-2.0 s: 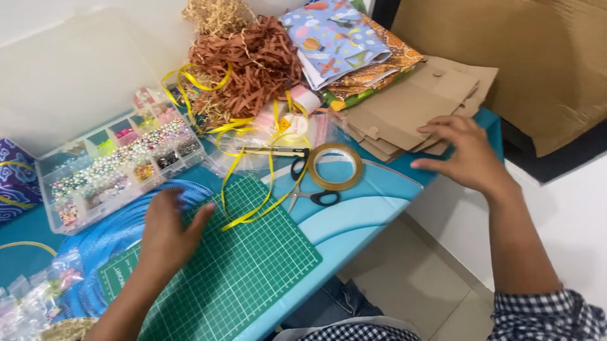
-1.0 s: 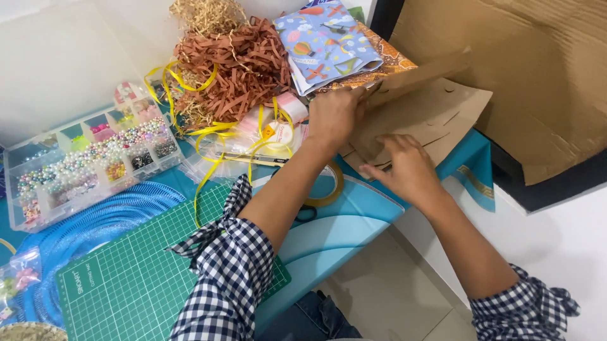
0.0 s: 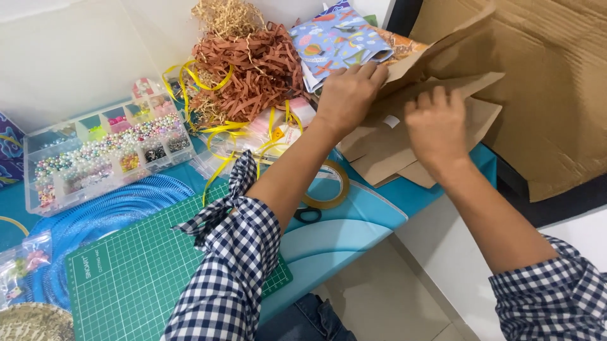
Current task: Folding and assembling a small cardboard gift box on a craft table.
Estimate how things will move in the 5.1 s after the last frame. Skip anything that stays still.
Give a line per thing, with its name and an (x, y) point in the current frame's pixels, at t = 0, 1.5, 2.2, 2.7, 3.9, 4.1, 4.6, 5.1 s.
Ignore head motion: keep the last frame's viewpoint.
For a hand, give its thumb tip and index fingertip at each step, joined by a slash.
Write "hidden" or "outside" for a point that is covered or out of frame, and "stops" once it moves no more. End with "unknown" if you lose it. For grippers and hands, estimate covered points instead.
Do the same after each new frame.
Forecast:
brown cardboard gift box blank: (408, 128) (465, 139) (407, 182) (390, 168) (489, 261) (511, 281) (490, 292) (471, 288)
bunch of flat brown cardboard blanks: (422, 57) (427, 93) (430, 96) (426, 94) (413, 79) (413, 82) (418, 89) (427, 73)
flat brown cardboard blank: (467, 128) (467, 128) (467, 128) (467, 128) (467, 128) (467, 128) (467, 128) (459, 157)
left hand: (374, 76)/(376, 78) (361, 110)/(391, 88) (362, 117)/(371, 116) (365, 113)/(381, 104) (363, 109)/(374, 99) (353, 115)/(374, 98) (358, 124)/(383, 99) (370, 103)/(390, 81)
right hand: (423, 109)/(420, 115) (550, 164)/(525, 127) (445, 205)/(429, 174) (427, 187)/(414, 163) unknown

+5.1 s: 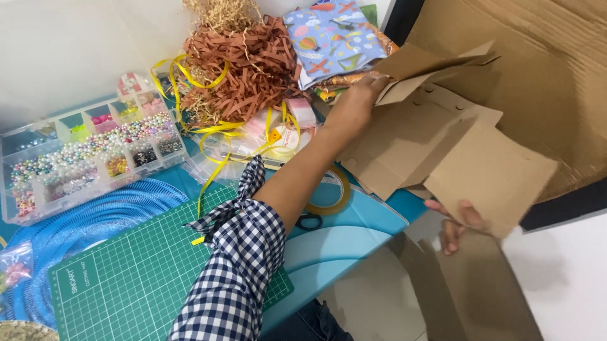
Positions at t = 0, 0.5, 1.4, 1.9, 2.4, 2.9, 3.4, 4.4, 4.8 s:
brown cardboard gift box blank: (465, 289) (440, 286) (426, 231) (173, 205) (169, 228) (165, 254) stops
bunch of flat brown cardboard blanks: (427, 72) (422, 126) (414, 124) (414, 124) (414, 124) (416, 126) (424, 117) (429, 99) (381, 134)
flat brown cardboard blank: (460, 161) (464, 173) (479, 184) (492, 193) (478, 168) (481, 170) (464, 166) (431, 149) (433, 169)
left hand: (368, 102)/(389, 79) (379, 155)/(395, 138) (419, 215)/(433, 126) (87, 309)/(92, 274) unknown
right hand: (465, 203)/(431, 204) (463, 205)/(428, 205) (472, 139)/(517, 147) (478, 192)/(500, 179) (460, 203)/(457, 177) (449, 178)/(439, 170) (441, 176)/(437, 169) (353, 134)/(356, 142) (336, 191)/(330, 169)

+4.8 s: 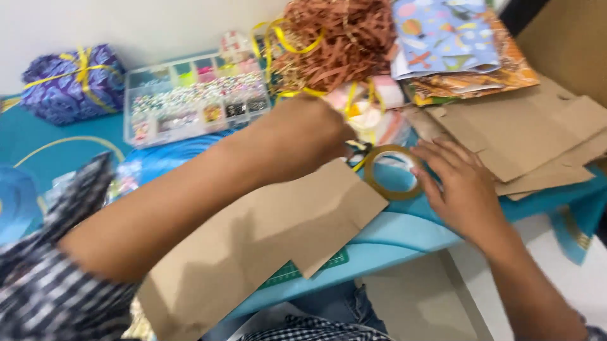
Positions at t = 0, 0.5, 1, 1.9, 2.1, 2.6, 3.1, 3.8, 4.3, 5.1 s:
brown cardboard gift box blank: (249, 237) (249, 218) (205, 229) (214, 215) (219, 217) (204, 218) (211, 203) (212, 206) (195, 216) (205, 209)
left hand: (352, 154)/(336, 150) outside/(196, 274) (76, 314)/(98, 304) (214, 290)/(200, 265) (202, 286)/(184, 255) (170, 262)/(182, 260) (178, 245)/(183, 246) (221, 249)/(221, 257) (196, 279)/(182, 269) (180, 254)/(191, 254)
right hand: (413, 175)/(410, 152) (325, 252)/(301, 238) (332, 238)/(307, 233) (303, 230)/(303, 225) (307, 232)/(306, 230) (312, 248)/(291, 249) (316, 248)/(290, 245) (253, 265)/(245, 251) (244, 257)/(237, 248) (228, 306)/(238, 267)

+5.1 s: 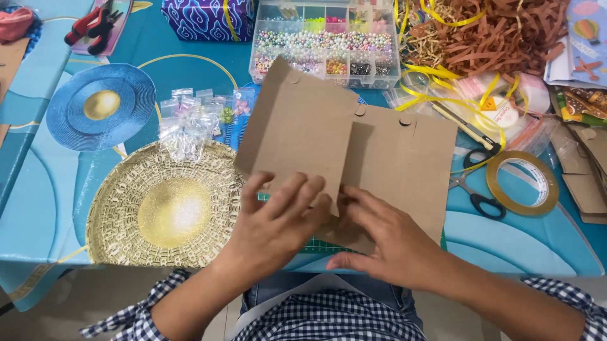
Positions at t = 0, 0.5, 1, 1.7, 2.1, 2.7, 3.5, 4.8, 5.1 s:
brown cardboard gift box blank: (346, 161) (357, 158) (346, 161) (338, 160) (343, 156) (363, 163) (365, 165) (358, 163) (359, 163)
left hand: (309, 197)/(317, 200) (318, 234)/(323, 232) (318, 225)/(324, 218) (298, 199)/(306, 185) (294, 178)/(293, 175) (350, 198)/(342, 206) (355, 202)/(355, 212) (355, 214)/(362, 215) (352, 212)/(358, 217)
right hand: (330, 261)/(341, 228) (340, 205)/(349, 193) (340, 201)/(335, 189) (330, 226)/(320, 205) (347, 223)/(324, 206) (359, 215)/(359, 218) (372, 222)/(368, 225) (372, 222)/(373, 220) (373, 219)/(387, 221)

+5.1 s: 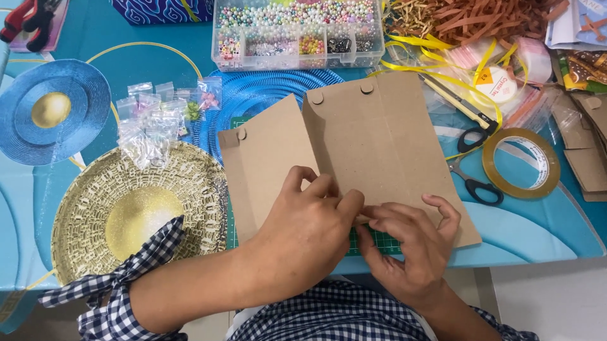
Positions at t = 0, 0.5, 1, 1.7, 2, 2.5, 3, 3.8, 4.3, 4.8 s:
brown cardboard gift box blank: (340, 159) (345, 156) (347, 158) (342, 152) (344, 152) (338, 148) (328, 146) (325, 144) stops
left hand: (336, 213)/(343, 218) (336, 203)/(339, 207) (331, 212)/(343, 210) (370, 219)/(373, 204) (353, 225)/(373, 227) (343, 207)/(373, 206) (370, 215)/(380, 215) (370, 234)/(360, 235) (369, 224)/(368, 220) (373, 226)/(366, 223)
right hand: (359, 220)/(374, 223) (359, 215)/(363, 214) (357, 215)/(364, 217) (455, 245)/(453, 239) (437, 216)/(457, 199) (415, 238)/(412, 220) (397, 210)/(396, 204) (375, 209)/(373, 213) (379, 211)/(381, 211) (379, 212)/(383, 215)

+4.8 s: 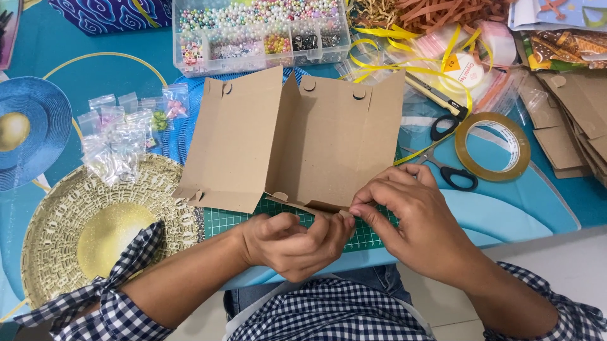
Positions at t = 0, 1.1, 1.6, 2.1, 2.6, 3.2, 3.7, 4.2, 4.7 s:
brown cardboard gift box blank: (292, 142) (307, 140) (307, 140) (306, 142) (309, 139) (315, 173) (308, 180) (308, 162) (305, 161)
left hand: (347, 225)/(341, 222) (338, 218)/(340, 213) (346, 215)/(340, 215) (336, 212)/(338, 219) (336, 210)/(339, 213) (287, 258)/(288, 262) (210, 202)/(223, 199) (198, 205)/(253, 199) (230, 244)/(225, 236)
right hand: (354, 209)/(359, 212) (347, 230)/(359, 218) (353, 223)/(366, 223) (350, 224)/(362, 229) (350, 222)/(358, 226) (407, 140)/(403, 109) (354, 148)/(357, 137) (318, 284)/(322, 230) (299, 267)/(292, 220)

